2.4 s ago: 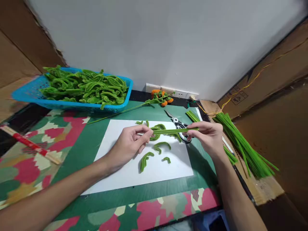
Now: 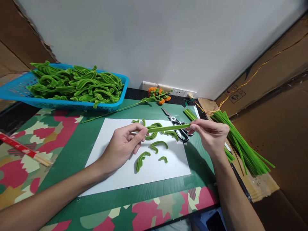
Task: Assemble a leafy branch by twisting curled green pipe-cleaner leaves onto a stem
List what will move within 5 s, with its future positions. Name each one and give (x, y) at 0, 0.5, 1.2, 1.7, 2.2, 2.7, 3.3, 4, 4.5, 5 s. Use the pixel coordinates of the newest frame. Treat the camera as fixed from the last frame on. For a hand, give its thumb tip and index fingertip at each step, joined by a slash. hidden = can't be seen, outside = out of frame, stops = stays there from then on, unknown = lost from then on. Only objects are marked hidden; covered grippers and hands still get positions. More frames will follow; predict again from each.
folded green pipe cleaner: (169, 128) (164, 129) (175, 127) (166, 138) (162, 136) (157, 139) (155, 137) (156, 139) stops
left hand: (149, 129)/(146, 138) (146, 128)/(145, 136) (132, 113)/(148, 124) (142, 122)/(158, 134) (150, 130)/(159, 135) (155, 137)/(149, 140) (154, 136)/(146, 139) (154, 137)/(148, 140) (156, 138)/(150, 141) (157, 141)/(153, 142)
right hand: (190, 124)/(190, 127) (179, 131)/(179, 129) (173, 133)/(171, 140) (163, 141)/(156, 134) (164, 139)/(163, 141) (159, 145)/(158, 140) (168, 141)/(162, 139) (167, 141)/(162, 142) (160, 141)/(161, 152) (160, 143)/(160, 152)

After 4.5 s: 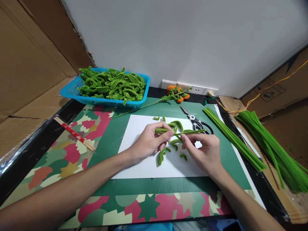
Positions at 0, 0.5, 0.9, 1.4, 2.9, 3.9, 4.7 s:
folded green pipe cleaner: (177, 135) (178, 135) (176, 137) (176, 141) (178, 139) (181, 147) (178, 142)
left hand: (178, 133)/(171, 136) (180, 135)/(174, 137) (179, 135)/(173, 138) (179, 142)/(173, 143) (181, 142)/(175, 141) (172, 153)/(183, 153) (179, 142)/(177, 144)
right hand: (182, 136)/(182, 147) (182, 138)/(181, 146) (184, 146)/(176, 144) (178, 146)/(179, 152) (184, 141)/(180, 141) (190, 158)/(179, 155) (187, 150)/(180, 144)

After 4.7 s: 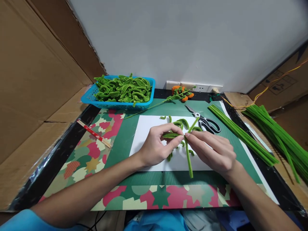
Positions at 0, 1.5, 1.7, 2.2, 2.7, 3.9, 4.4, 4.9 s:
folded green pipe cleaner: (184, 136) (188, 130) (188, 130) (190, 132) (189, 130) (181, 131) (183, 133) (184, 137)
left hand: (185, 136)/(183, 138) (182, 128)/(176, 135) (182, 128)/(175, 135) (182, 126)/(174, 135) (178, 126)/(173, 133) (185, 133)/(176, 146) (187, 136)/(181, 144) (190, 140)/(186, 146)
right hand: (192, 144)/(185, 138) (190, 133)/(193, 142) (188, 130)/(191, 141) (189, 133)/(192, 143) (189, 132)/(191, 141) (177, 141)/(182, 153) (187, 135)/(192, 140) (185, 134)/(189, 137)

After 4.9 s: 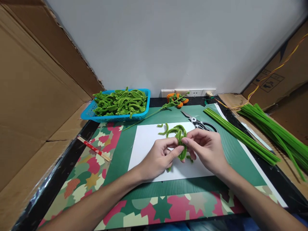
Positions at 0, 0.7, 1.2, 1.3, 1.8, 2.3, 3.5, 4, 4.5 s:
folded green pipe cleaner: (180, 144) (180, 145) (176, 143) (176, 143) (175, 142) (174, 142) stops
left hand: (186, 147)/(184, 153) (183, 141)/(182, 153) (179, 137)/(177, 141) (179, 139)/(177, 143) (178, 138)/(176, 149) (177, 138)/(174, 149) (181, 141)/(179, 145) (182, 141)/(180, 143) (182, 145)/(180, 147)
right hand: (181, 141)/(186, 144) (181, 142)/(185, 140) (182, 139)/(184, 137) (181, 140)/(185, 137) (179, 142)/(180, 140) (180, 142)/(176, 142) (178, 143)/(181, 141) (182, 143)/(179, 139) (184, 147)/(175, 143)

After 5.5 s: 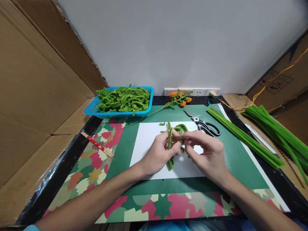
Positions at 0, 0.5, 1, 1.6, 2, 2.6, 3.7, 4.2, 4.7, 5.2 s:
folded green pipe cleaner: (173, 139) (172, 139) (174, 137) (176, 137) (177, 137) (176, 133) (176, 140) (177, 142) (174, 139) (175, 140)
left hand: (185, 142)/(180, 144) (186, 141)/(181, 141) (185, 137)/(177, 142) (185, 141)/(180, 145) (187, 143)/(180, 145) (186, 139)/(179, 141) (189, 147)/(179, 149) (190, 145)/(185, 149) (186, 137)/(180, 144) (186, 139)/(182, 146)
right hand: (186, 144)/(180, 138) (186, 141)/(177, 135) (187, 141)/(181, 143) (190, 144)/(182, 145) (190, 144)/(184, 145) (188, 141)/(183, 141) (185, 142)/(184, 144) (191, 137)/(184, 134) (188, 140)/(185, 139) (190, 139)/(189, 142)

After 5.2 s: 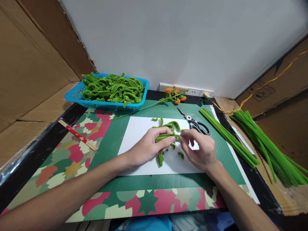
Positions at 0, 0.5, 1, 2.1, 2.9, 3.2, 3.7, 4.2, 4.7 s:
right hand: (182, 137)/(181, 140) (179, 142)/(178, 145) (175, 142)/(176, 146) (177, 140)/(169, 131) (174, 141)/(167, 131) (180, 140)/(169, 133) (182, 136)/(175, 137) (180, 139)/(178, 142) (181, 138)/(181, 146)

